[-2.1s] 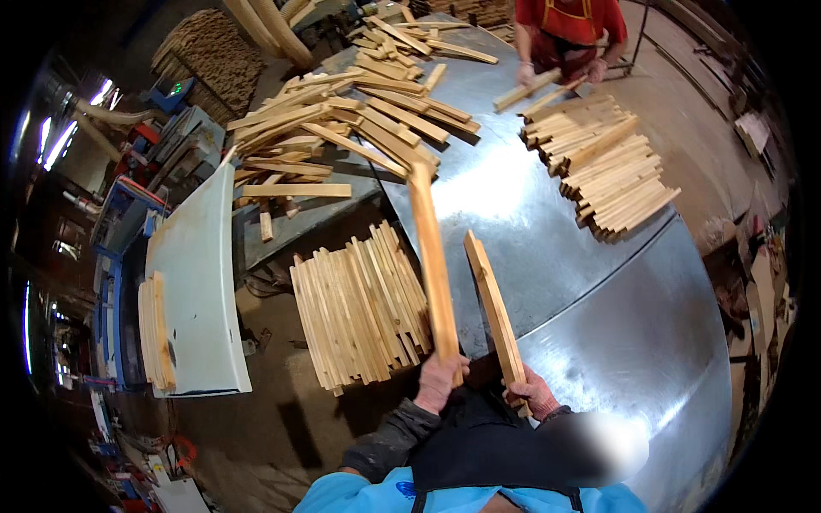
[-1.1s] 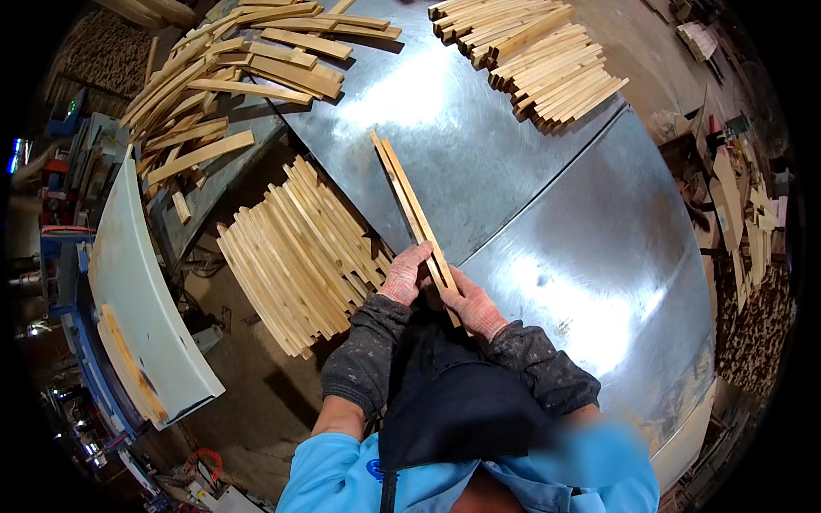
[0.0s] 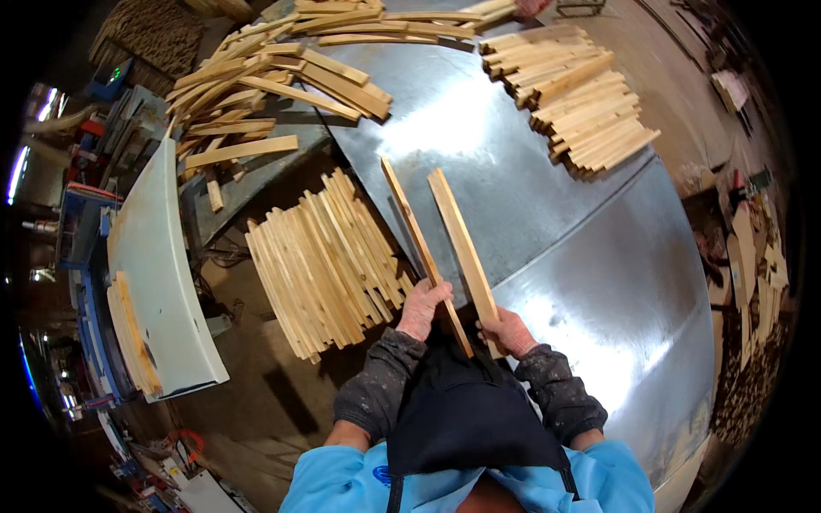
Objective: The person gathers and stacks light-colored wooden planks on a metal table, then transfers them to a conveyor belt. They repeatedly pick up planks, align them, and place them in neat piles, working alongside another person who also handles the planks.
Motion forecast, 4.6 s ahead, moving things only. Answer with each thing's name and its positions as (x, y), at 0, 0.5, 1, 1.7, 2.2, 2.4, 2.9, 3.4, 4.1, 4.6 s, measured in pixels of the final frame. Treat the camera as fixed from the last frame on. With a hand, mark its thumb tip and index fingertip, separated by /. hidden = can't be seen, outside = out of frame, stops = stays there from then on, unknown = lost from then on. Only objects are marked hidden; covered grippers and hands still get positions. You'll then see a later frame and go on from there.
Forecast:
light wooden plank: (466, 256) (438, 224) (349, 223) (337, 234) (361, 201) (374, 198) (398, 217) (392, 228) (323, 254) (326, 255)
curved wooden plank: (301, 96) (301, 96) (301, 96) (308, 119) (345, 158) (364, 172) (393, 193) (377, 201) (320, 239) (318, 235)
bunch of light wooden planks: (344, 87) (344, 87) (344, 87) (344, 87) (344, 87) (344, 87) (344, 87) (344, 87) (344, 87) (326, 82)
left hand: (448, 285)/(447, 282) (152, 101)/(185, 84) (363, 220)/(365, 219) (345, 227)/(352, 228) (364, 187)/(377, 188) (383, 188)/(395, 190) (398, 198)/(414, 202) (413, 222)/(404, 224) (344, 272)/(325, 272) (348, 282)/(328, 272)
right hand: (482, 323)/(479, 316) (460, 296)/(461, 284) (375, 213)/(381, 197) (364, 168)/(364, 168) (408, 230)/(411, 219) (425, 248)/(429, 234) (455, 283)/(456, 266) (440, 316)/(448, 284) (380, 174)/(388, 149) (351, 110)/(362, 77)

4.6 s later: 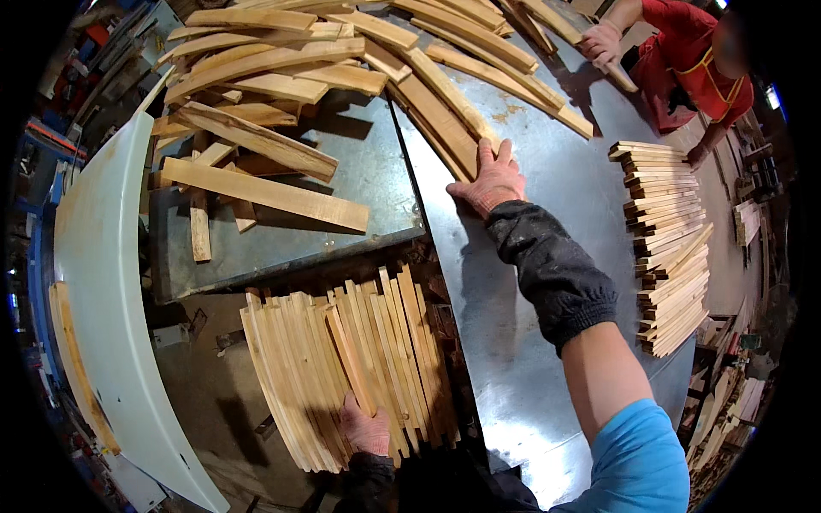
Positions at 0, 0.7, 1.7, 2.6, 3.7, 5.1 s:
curved wooden plank: (361, 363) (382, 379) hidden hidden hidden hidden
bunch of light wooden planks: (439, 128) (510, 291) (533, 446) (536, 471) (555, 492) (557, 484)
orange-brown wooden plank: hidden hidden (558, 403) (550, 426) (549, 457) (537, 437)
left hand: (378, 409)/(353, 392) (401, 414)/(384, 399) (503, 469)/(510, 458) (506, 485)/(506, 471) (527, 488)/(530, 471) (523, 471)/(519, 449)
right hand: (456, 189)/(488, 141) (524, 363)/(552, 331) (526, 469)/(539, 442) (519, 491)/(515, 472) outside/(530, 479) (517, 487)/(522, 458)

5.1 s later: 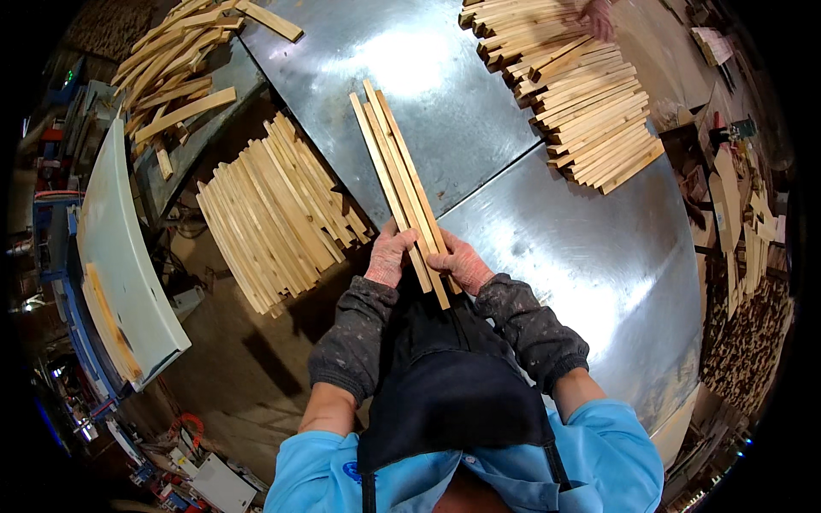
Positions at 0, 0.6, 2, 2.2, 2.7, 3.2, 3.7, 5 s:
bunch of light wooden planks: (400, 195) (395, 199) (392, 182) (389, 173) (389, 173) (380, 188) (376, 165) (578, 274)
orange-brown wooden plank: (417, 190) (417, 190) (419, 165) (425, 172) (386, 214) (371, 226) (339, 229) hidden
left hand: (414, 230)/(413, 215) (412, 231)/(415, 218) (400, 222)/(381, 209) (412, 209)/(409, 199) (404, 221)/(399, 216) (394, 229)/(384, 222) (349, 244)/(351, 239) (542, 284)/(539, 263)
right hand: (428, 260)/(429, 230) (429, 262)/(428, 231) (446, 241)/(446, 218) (453, 255)/(451, 232) (435, 267)/(424, 275) (423, 262)/(415, 285) (399, 241)/(421, 215) (505, 302)/(541, 291)

